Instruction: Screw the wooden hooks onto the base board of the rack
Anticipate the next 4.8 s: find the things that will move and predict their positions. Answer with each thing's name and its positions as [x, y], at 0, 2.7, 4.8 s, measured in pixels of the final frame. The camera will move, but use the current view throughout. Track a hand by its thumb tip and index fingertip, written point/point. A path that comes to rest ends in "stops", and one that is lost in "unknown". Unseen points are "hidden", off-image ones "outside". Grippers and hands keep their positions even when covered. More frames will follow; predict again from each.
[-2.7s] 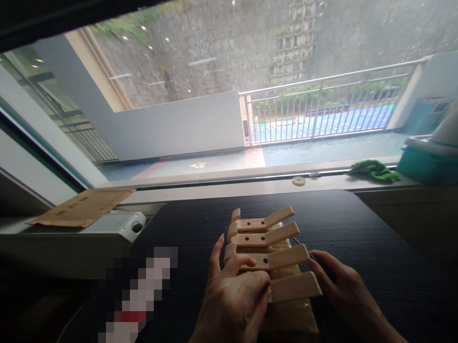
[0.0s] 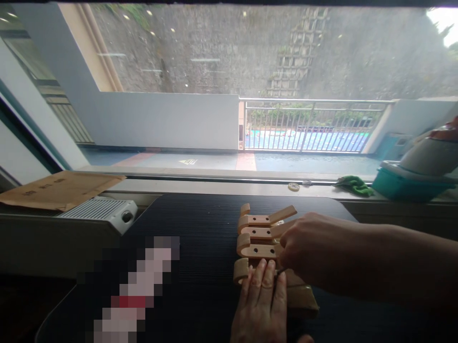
left hand: [301, 330]/[286, 277] [297, 315]/[286, 274] [293, 312]/[285, 276]
right hand: [303, 263]/[304, 278] [287, 253]/[296, 258] [295, 258]/[300, 267]

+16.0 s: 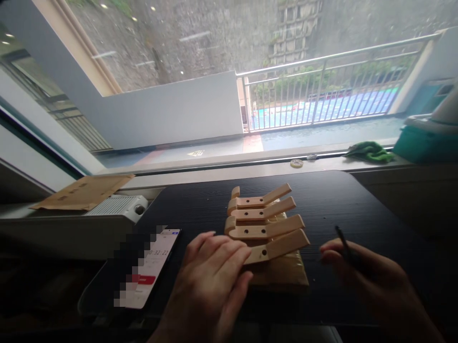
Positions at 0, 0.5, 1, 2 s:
black-handled screwdriver: [346, 248] [316, 264] [344, 255] [263, 247]
wooden hook: [263, 252] [267, 250] [266, 263] [256, 257]
left hand: [241, 270]/[253, 256] [259, 259]/[256, 263] [253, 263]/[262, 259] [233, 261]/[230, 241]
right hand: [324, 258]/[320, 256] [308, 273]/[295, 266] [329, 261]/[322, 260] [274, 254]/[276, 256]

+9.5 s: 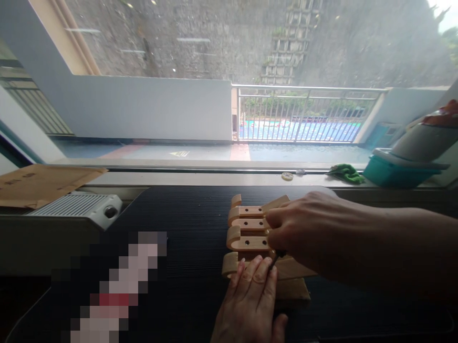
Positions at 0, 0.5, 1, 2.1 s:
black-handled screwdriver: [278, 255] [282, 249] [286, 244] [291, 244]
left hand: [283, 310]/[278, 271] [286, 311]/[276, 271] [284, 312]/[276, 271] [264, 317]/[273, 302]

